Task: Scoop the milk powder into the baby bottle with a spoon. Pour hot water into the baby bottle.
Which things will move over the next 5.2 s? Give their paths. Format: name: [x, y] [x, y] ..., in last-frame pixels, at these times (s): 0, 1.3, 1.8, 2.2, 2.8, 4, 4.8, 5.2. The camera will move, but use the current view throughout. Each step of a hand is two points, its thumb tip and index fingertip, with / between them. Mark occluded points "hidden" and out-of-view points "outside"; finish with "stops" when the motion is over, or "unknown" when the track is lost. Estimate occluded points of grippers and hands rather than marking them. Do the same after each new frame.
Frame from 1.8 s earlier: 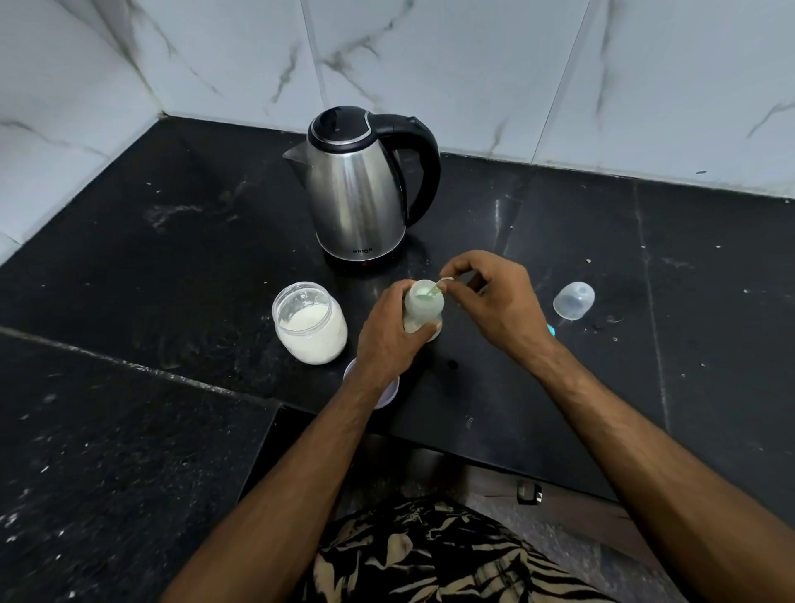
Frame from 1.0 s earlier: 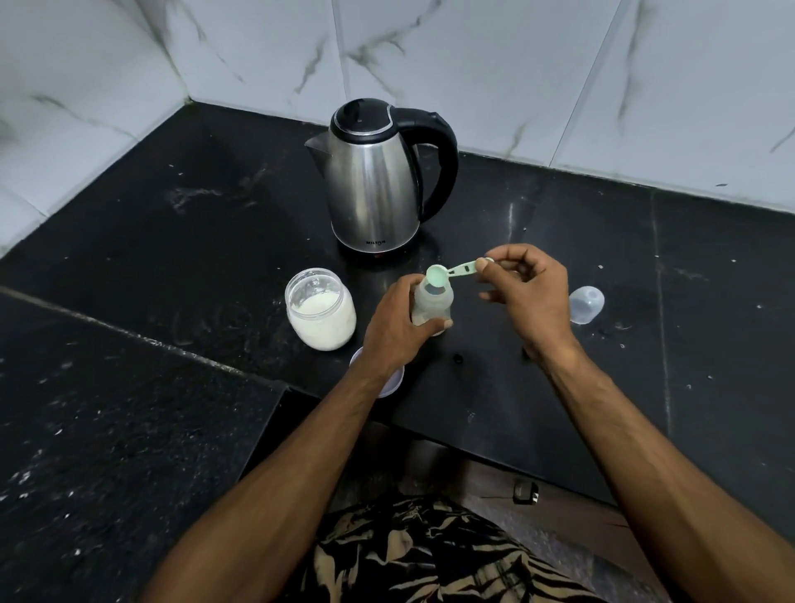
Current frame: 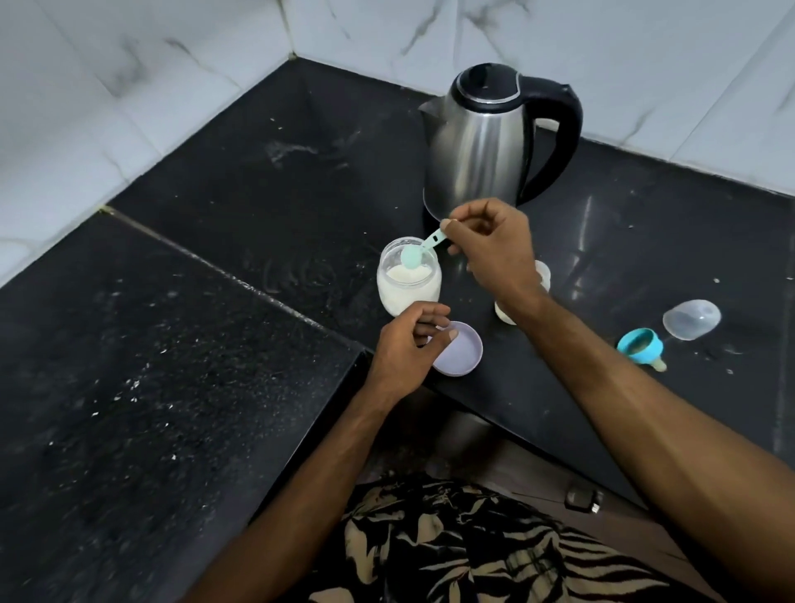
mint green measuring spoon: [427, 244] [418, 270] stops
steel electric kettle with black handle: [482, 149] [482, 149] [482, 149] [482, 149] [486, 153] [559, 138] [650, 190] [660, 201]
small clear baby bottle: [528, 291] [528, 291] [536, 284] [538, 274] stops
left hand: [453, 332]/[447, 312] [485, 320]/[473, 294] [561, 304]/[528, 257] [549, 286]/[532, 253] [552, 284]/[531, 251] [546, 290]/[529, 256] [548, 286]/[519, 252] [545, 285]/[517, 250]
right hand: [447, 224]/[455, 221] [476, 214]/[478, 230] [570, 166]/[563, 186] [577, 116]/[573, 128] [554, 82]/[558, 121] [643, 66]/[647, 118] [759, 109]/[757, 150] [758, 124]/[780, 159]

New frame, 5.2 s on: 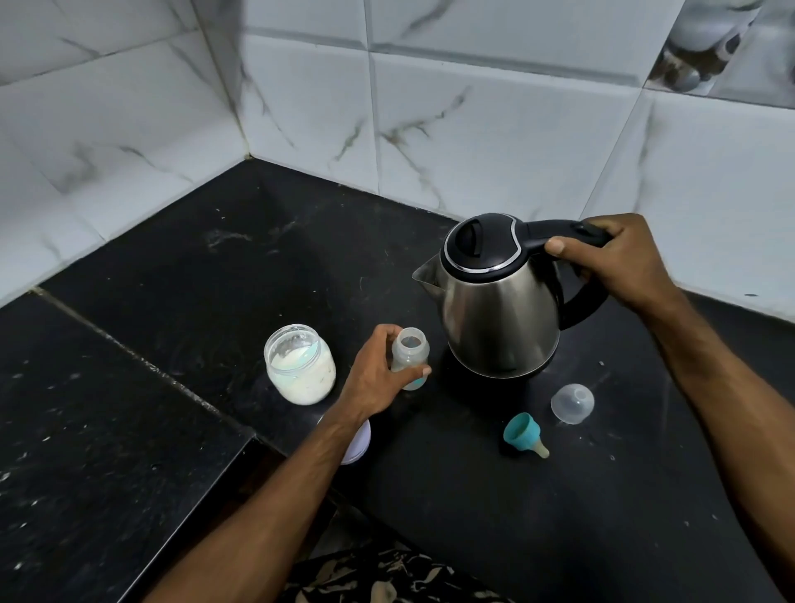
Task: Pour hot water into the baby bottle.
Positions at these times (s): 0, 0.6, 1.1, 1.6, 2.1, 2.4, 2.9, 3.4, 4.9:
steel electric kettle with black handle: [497, 298] [504, 309] [506, 310] [509, 311] [505, 310] [505, 310] [503, 310] [502, 307] [502, 302]
right hand: [547, 241]/[586, 266] [535, 257]/[573, 261] [528, 264]/[571, 264] [521, 268]/[572, 263] [513, 267]/[556, 263] [510, 267]/[553, 261] [504, 270]/[547, 262] [496, 271]/[545, 261] [499, 264]/[532, 254]

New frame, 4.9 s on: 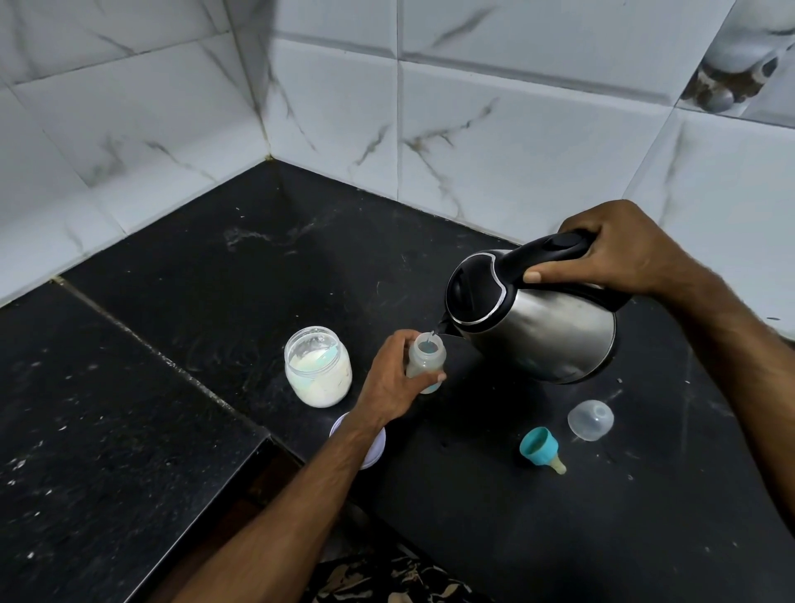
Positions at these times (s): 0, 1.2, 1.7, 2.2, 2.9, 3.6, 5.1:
right hand: [532, 276]/[562, 268] [534, 273]/[567, 265] [527, 275]/[570, 265] [534, 275]/[573, 264] [532, 273]/[584, 263] [532, 271]/[589, 261] [534, 266]/[580, 259]

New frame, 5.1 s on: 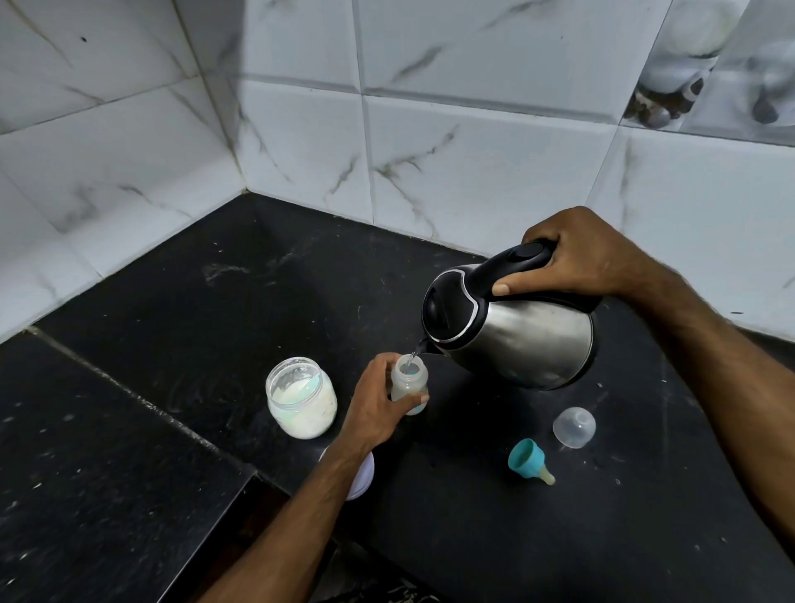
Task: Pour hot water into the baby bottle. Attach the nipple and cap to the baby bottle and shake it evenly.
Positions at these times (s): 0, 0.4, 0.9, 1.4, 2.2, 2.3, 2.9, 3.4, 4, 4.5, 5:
steel electric kettle with black handle: [508, 324] [508, 324] [507, 328] [506, 331] [462, 301] [450, 296] [377, 298] stops
small clear baby bottle: [410, 384] [410, 384] [409, 384] [410, 384] [409, 383] [409, 384] [409, 383] [408, 383] [414, 394] [442, 428] [444, 431]
left hand: [428, 397]/[405, 363] [427, 397]/[405, 364] [428, 398]/[406, 363] [428, 397]/[405, 363] [428, 396]/[407, 363] [428, 395]/[407, 363] [425, 395]/[409, 362] [425, 393]/[409, 361] [429, 410]/[412, 373] [456, 446]/[442, 403] [457, 451]/[445, 406]
right hand: [497, 285]/[543, 273] [496, 286]/[544, 274] [494, 292]/[540, 278] [497, 292]/[539, 281] [494, 246]/[536, 272] [482, 242]/[525, 271] [411, 242]/[443, 284] [425, 244]/[442, 287] [478, 305]/[475, 304] [488, 443]/[501, 408] [506, 467]/[514, 427]

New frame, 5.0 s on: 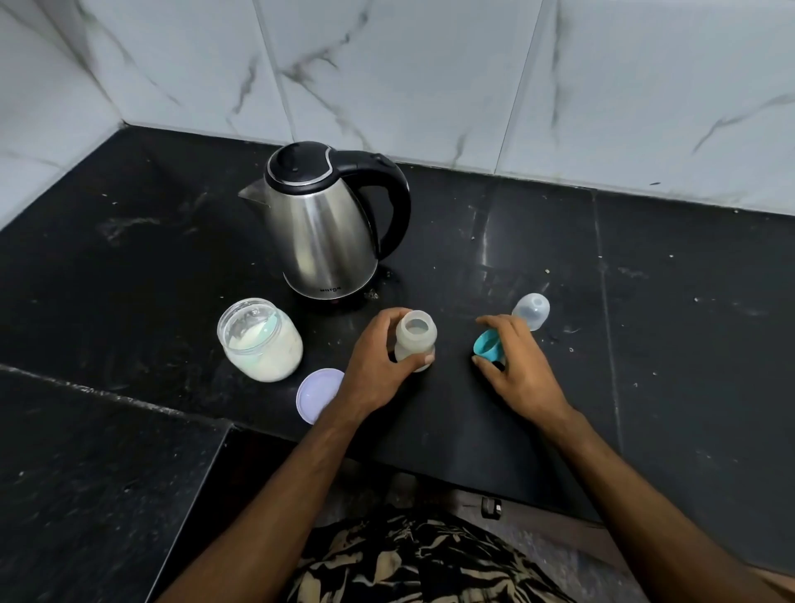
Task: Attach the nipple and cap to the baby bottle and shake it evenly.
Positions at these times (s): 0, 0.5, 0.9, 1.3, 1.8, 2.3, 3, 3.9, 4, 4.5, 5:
bottle nipple with teal ring: [489, 347] [449, 322] [416, 323] stops
right hand: [477, 360]/[479, 323] [433, 346]/[423, 292] [414, 342]/[391, 315] [413, 342]/[389, 311] [422, 349]/[405, 304] [413, 350]/[407, 304] [417, 341]/[428, 312] [405, 354]/[417, 303] [411, 351]/[410, 294] [409, 344]/[409, 306] [400, 347]/[420, 312]

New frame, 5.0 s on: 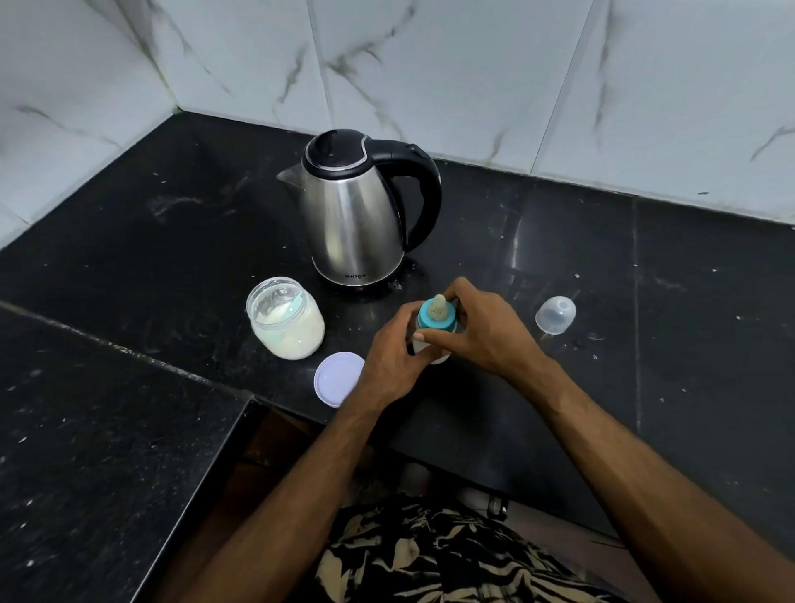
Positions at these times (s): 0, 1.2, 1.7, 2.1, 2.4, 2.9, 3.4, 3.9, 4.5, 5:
clear domed bottle cap: [555, 315] [555, 315] [555, 315] [555, 315] [555, 315] [556, 309] [481, 278] [439, 308] stops
left hand: [444, 344]/[430, 305] [445, 345]/[431, 307] [441, 342]/[429, 308] [443, 342]/[430, 306] [451, 349]/[432, 306] [450, 351]/[431, 307] [448, 350]/[434, 308] [443, 344]/[432, 306] [424, 343]/[429, 308] [425, 347]/[427, 308]
right hand: [419, 336]/[441, 303] [421, 329]/[431, 300] [414, 320]/[439, 301] [418, 326]/[437, 292] [484, 295]/[497, 281] [544, 320]/[546, 298] [463, 294]/[487, 254] [424, 329]/[434, 287] [416, 338]/[439, 290] [418, 342]/[443, 291]

